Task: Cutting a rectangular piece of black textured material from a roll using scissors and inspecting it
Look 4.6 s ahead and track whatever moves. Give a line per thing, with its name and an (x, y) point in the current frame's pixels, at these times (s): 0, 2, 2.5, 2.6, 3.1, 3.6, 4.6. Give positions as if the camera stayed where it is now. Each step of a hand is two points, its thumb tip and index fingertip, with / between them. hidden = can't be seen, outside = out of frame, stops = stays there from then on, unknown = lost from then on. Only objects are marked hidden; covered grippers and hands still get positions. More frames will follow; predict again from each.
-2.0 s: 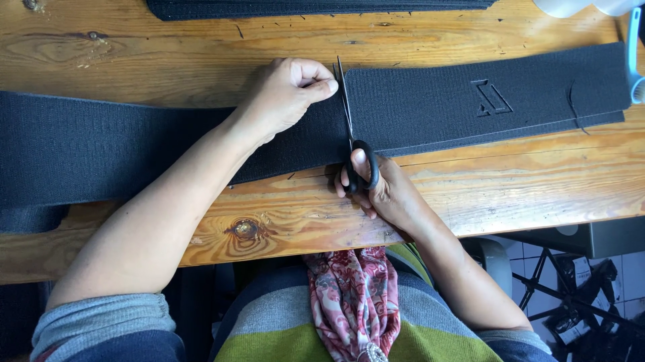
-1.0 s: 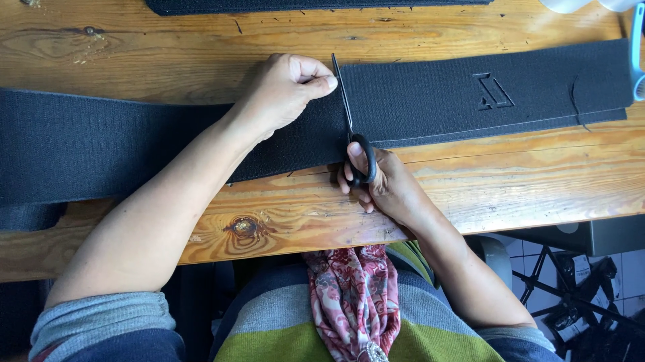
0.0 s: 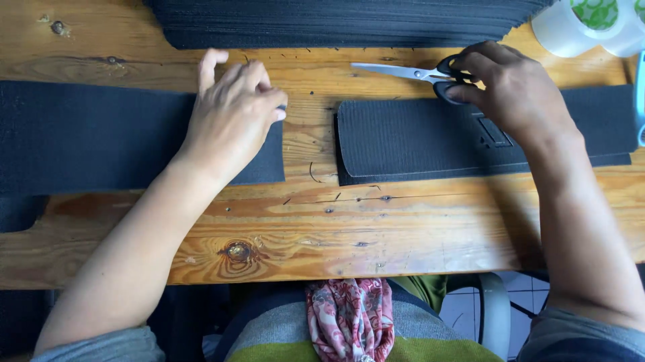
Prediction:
roll of black textured material: (101, 139) (56, 130) (54, 88) (54, 76) stops
stacked black rectangular pieces with logo cutout: (488, 133) (488, 133) (488, 133) (488, 133) (488, 133) (488, 133) (433, 120)
thin black scrap strip: (569, 160) (569, 160) (569, 160) (569, 160) (569, 160) (569, 160) (517, 144)
left hand: (282, 117)/(278, 109) (1, 32)/outside unknown
right hand: (449, 95)/(458, 66) (378, 165)/(374, 101) (375, 165)/(374, 102) (375, 164)/(375, 101) (366, 159)/(363, 107) (343, 158)/(349, 108) (344, 131)/(353, 83)

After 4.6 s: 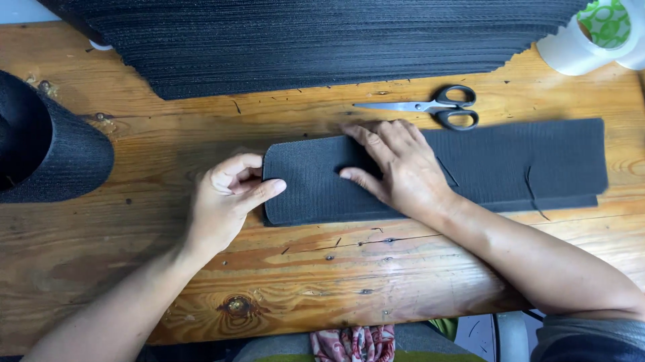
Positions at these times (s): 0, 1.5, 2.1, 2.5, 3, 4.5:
stacked black rectangular pieces with logo cutout: (435, 171) (408, 162) (394, 116) (384, 146) (368, 145) (373, 138)
thin black scrap strip: (531, 192) hidden (482, 151) (481, 171) (466, 173) (476, 164)
left hand: (284, 186)/(278, 165) (252, 163)/(253, 155) (188, 123)/(169, 136) (169, 138)/(152, 155) (149, 122)/(126, 143) (179, 134)/(159, 145)
right hand: (342, 176)/(348, 128) (379, 161)/(399, 144) (522, 117)/(549, 107) (509, 138)/(532, 125) (530, 131)/(548, 113) (541, 108)/(564, 117)

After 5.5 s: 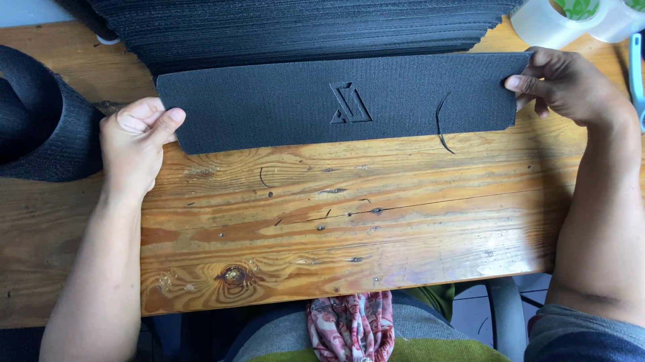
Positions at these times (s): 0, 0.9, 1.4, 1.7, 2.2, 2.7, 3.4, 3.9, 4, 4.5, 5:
stacked black rectangular pieces with logo cutout: (348, 103) (342, 106) (349, 99) (353, 97) (354, 99) (351, 101) (326, 124) (299, 152) (297, 152) stops
thin black scrap strip: (439, 124) (433, 126) (440, 119) (444, 117) (446, 117) (443, 117) (418, 133) (389, 152) (385, 152) stops
left hand: (181, 108)/(158, 132) (178, 112)/(160, 128) (176, 111)/(164, 114) (184, 112)/(169, 120) (185, 113)/(172, 121) (182, 115)/(170, 121) (250, 132)/(234, 85) (363, 109)/(351, 96) (358, 110)/(346, 99) (352, 109)/(335, 104) (351, 108)/(334, 102)
right hand: (508, 84)/(545, 83) (498, 87)/(525, 90) (507, 78)/(525, 87) (512, 74)/(529, 83) (513, 72)/(537, 81) (511, 75)/(536, 83) (481, 87)/(499, 97) (450, 102)/(469, 109) (446, 104)/(464, 111) (451, 102)/(458, 109) (460, 112)/(457, 113)

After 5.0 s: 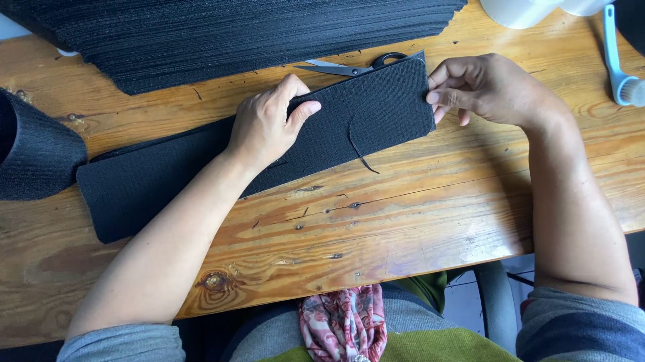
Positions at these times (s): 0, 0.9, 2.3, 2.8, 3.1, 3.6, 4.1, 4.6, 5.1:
stacked black rectangular pieces with logo cutout: (263, 150) (264, 151) (263, 150) (263, 152) (263, 152) (266, 154) (279, 169) (278, 168) (296, 153)
thin black scrap strip: (353, 146) (354, 147) (353, 146) (342, 146) (353, 140) (456, 23) (418, 47) (415, 57) (415, 57)
left hand: (317, 102)/(301, 97) (320, 106)/(306, 101) (320, 105)/(303, 100) (318, 102)/(306, 100) (317, 102)/(305, 100) (328, 114)/(312, 109) (347, 141)/(334, 130) (345, 138)/(333, 126) (319, 132)/(314, 107)
right hand: (430, 99)/(427, 100) (427, 100)/(434, 103) (410, 86)/(413, 72) (351, 134)/(353, 134) (363, 131)/(364, 127) (461, 30)/(460, 19) (428, 46)/(418, 51) (459, 57)/(413, 72) (433, 106)/(424, 112)

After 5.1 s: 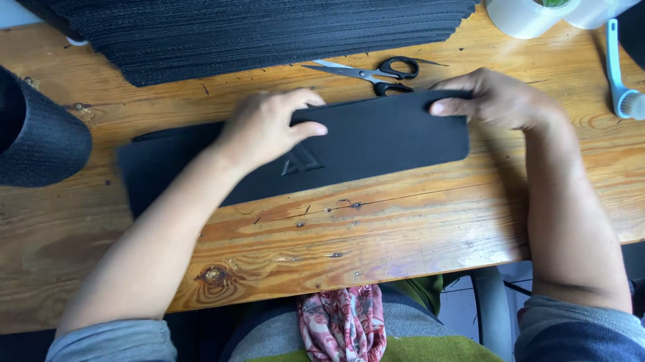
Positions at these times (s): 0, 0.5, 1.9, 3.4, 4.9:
stacked black rectangular pieces with logo cutout: (299, 151) (343, 131) (338, 121) (341, 108) (342, 109)
left hand: (323, 131)/(319, 106) (185, 141)/(186, 111) (167, 113)/(157, 113) (184, 128)/(179, 98) (180, 124)/(159, 121)
right hand: (436, 110)/(427, 116) (475, 88)/(464, 86) (476, 83)/(475, 87) (484, 73)/(479, 69) (490, 73)/(491, 65)

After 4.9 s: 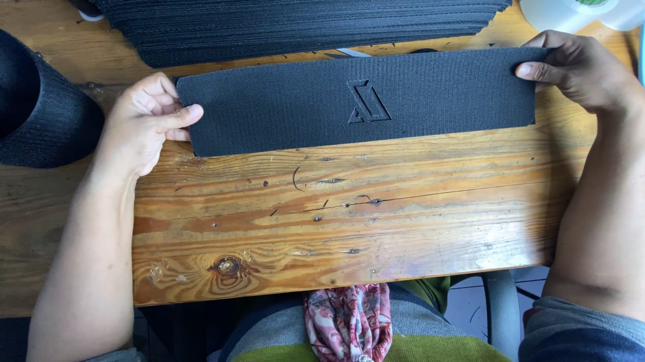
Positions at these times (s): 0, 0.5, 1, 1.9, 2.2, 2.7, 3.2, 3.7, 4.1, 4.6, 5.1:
stacked black rectangular pieces with logo cutout: (367, 102) (366, 98) (371, 93) (371, 93) (370, 94) (358, 94) (350, 103) (352, 112) (347, 120) (372, 108) (373, 101)
left hand: (200, 110)/(178, 105) (201, 108)/(176, 107) (205, 112)/(183, 108) (207, 110)/(187, 112) (210, 112)/(183, 111) (197, 106)/(173, 108) (175, 123)/(146, 121) (185, 133)/(163, 132) (183, 142)/(175, 110) (192, 109)/(175, 101) (188, 97)/(170, 90)
right hand: (520, 71)/(522, 64) (524, 68)/(524, 55) (526, 58)/(532, 48) (526, 57)/(537, 49) (526, 59)/(546, 55) (524, 70)/(531, 64) (526, 76)/(541, 72) (522, 82)/(536, 81) (512, 88)/(525, 82) (541, 73)/(554, 60) (542, 66)/(557, 63)

